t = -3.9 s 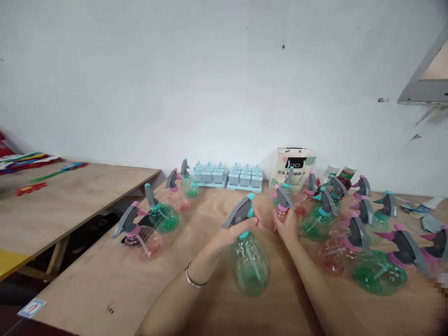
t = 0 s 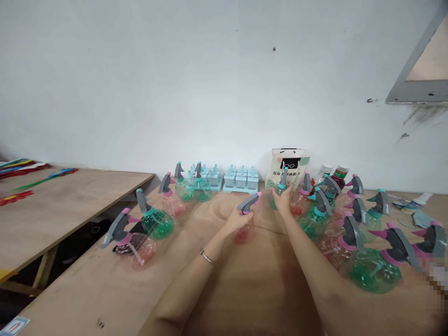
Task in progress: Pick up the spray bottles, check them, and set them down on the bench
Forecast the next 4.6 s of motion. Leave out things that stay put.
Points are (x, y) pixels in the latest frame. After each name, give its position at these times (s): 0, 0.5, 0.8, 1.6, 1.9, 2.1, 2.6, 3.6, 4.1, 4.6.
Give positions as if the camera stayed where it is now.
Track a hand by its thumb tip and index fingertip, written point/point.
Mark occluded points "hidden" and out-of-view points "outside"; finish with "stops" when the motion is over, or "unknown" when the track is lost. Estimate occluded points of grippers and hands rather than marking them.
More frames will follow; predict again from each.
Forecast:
pink spray bottle: (244, 225) (247, 235) (253, 242) (254, 244) (252, 244) (252, 243) (251, 244) (191, 202) stops
green spray bottle with teal collar: (279, 193) (268, 224) (270, 223) (270, 224) (271, 224) (270, 224) (270, 226) (267, 227) (270, 225) (265, 235)
left hand: (255, 212)/(255, 208) (254, 211)/(253, 199) (261, 215)/(258, 207) (266, 216)/(265, 211) (267, 215)/(266, 215) (266, 211)/(265, 206) (266, 219)/(266, 220) (196, 191)/(181, 188) (199, 197)/(178, 189) (274, 229)/(263, 203)
right hand: (272, 186)/(285, 181) (263, 224)/(265, 219) (263, 224)/(266, 219) (264, 225)/(265, 219) (264, 225)/(265, 219) (264, 224)/(265, 219) (264, 225)/(265, 218) (263, 227)/(265, 219) (262, 229)/(265, 216) (264, 237)/(257, 226)

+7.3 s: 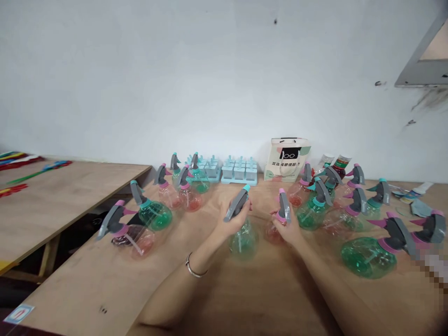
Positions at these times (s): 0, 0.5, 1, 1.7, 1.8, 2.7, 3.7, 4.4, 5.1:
green spray bottle with teal collar: (242, 233) (182, 221) (175, 214) stops
pink spray bottle: (278, 225) (278, 224) (279, 224) (267, 237) (262, 233) (256, 265) (262, 253) (252, 243) (171, 251)
green spray bottle with teal collar: (313, 210) (313, 210) (313, 210) (313, 210) (313, 210) (280, 219) stops
left hand: (254, 201)/(251, 207) (186, 198)/(182, 195) (181, 198)/(150, 199) (284, 225)/(277, 200) (275, 215)/(270, 199) (261, 199)/(269, 212) (264, 202)/(266, 210) (272, 207)/(267, 207) (178, 222)/(168, 216)
right hand: (273, 218)/(276, 205) (273, 217)/(277, 201) (272, 216)/(276, 201) (274, 237)/(277, 222) (289, 227)/(296, 219) (277, 216)/(284, 211) stops

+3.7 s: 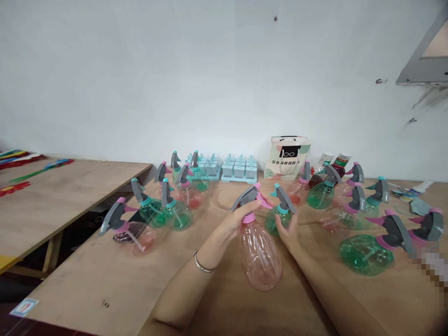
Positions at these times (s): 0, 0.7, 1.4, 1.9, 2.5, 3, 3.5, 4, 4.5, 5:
pink spray bottle: (260, 249) (250, 239) (172, 247) (170, 243) (167, 237) stops
green spray bottle with teal collar: (279, 217) (279, 216) (278, 216) (278, 217) (264, 230) (259, 230) (263, 253) (256, 251) (258, 241) (251, 247)
pink spray bottle: (300, 189) (300, 189) (300, 189) (300, 189) (300, 189) (298, 188) (286, 213) stops
left hand: (262, 199)/(264, 207) (270, 205)/(265, 204) (178, 219)/(168, 214) unknown
right hand: (276, 214)/(284, 207) (276, 215)/(284, 206) (276, 215)/(284, 208) (276, 215)/(283, 207) (270, 229)/(266, 218) (292, 183)/(305, 178) (280, 212)/(283, 204) stops

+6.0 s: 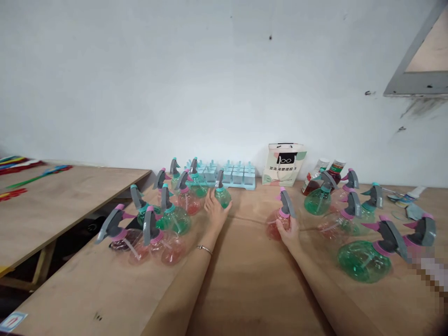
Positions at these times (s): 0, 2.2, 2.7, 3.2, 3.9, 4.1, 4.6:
green spray bottle with teal collar: (221, 193) (216, 183) stops
pink spray bottle: (279, 220) (241, 239) (246, 243) (247, 245) (251, 246) (251, 243) (228, 217)
green spray bottle with pink collar: (367, 258) hidden (289, 226) stops
left hand: (229, 200)/(213, 189) (250, 208)/(253, 194) (254, 205)/(252, 208) (268, 214)/(266, 213) (269, 214)/(262, 220) (270, 214)/(266, 218) (239, 195)/(237, 193)

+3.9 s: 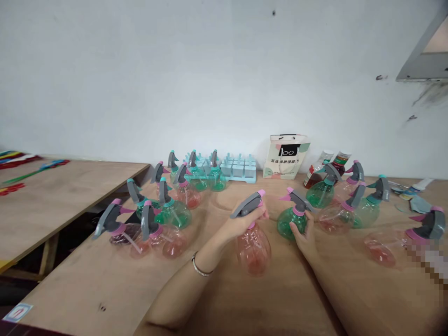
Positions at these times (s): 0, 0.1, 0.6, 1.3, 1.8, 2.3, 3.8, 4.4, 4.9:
pink spray bottle: (253, 243) (253, 239) (228, 212) (205, 189) (209, 192) stops
green spray bottle with pink collar: (292, 220) (292, 220) (292, 220) (292, 220) (271, 227) (256, 228) (255, 251) (251, 256) (226, 233)
pink spray bottle: (336, 217) (336, 217) (336, 217) (336, 217) (336, 217) (341, 216) (300, 219) stops
left hand: (271, 208)/(264, 214) (272, 209)/(268, 212) (240, 189)/(238, 187) (217, 185)/(200, 179) (282, 227)/(265, 189) (264, 210)/(262, 198) (277, 220)/(275, 221) (276, 216)/(272, 224) (254, 213)/(254, 199)
right hand: (291, 222)/(301, 212) (290, 222)/(300, 213) (290, 222)/(300, 212) (291, 222)/(300, 211) (280, 243)/(279, 221) (330, 211)/(354, 206) (294, 224)/(304, 209) stops

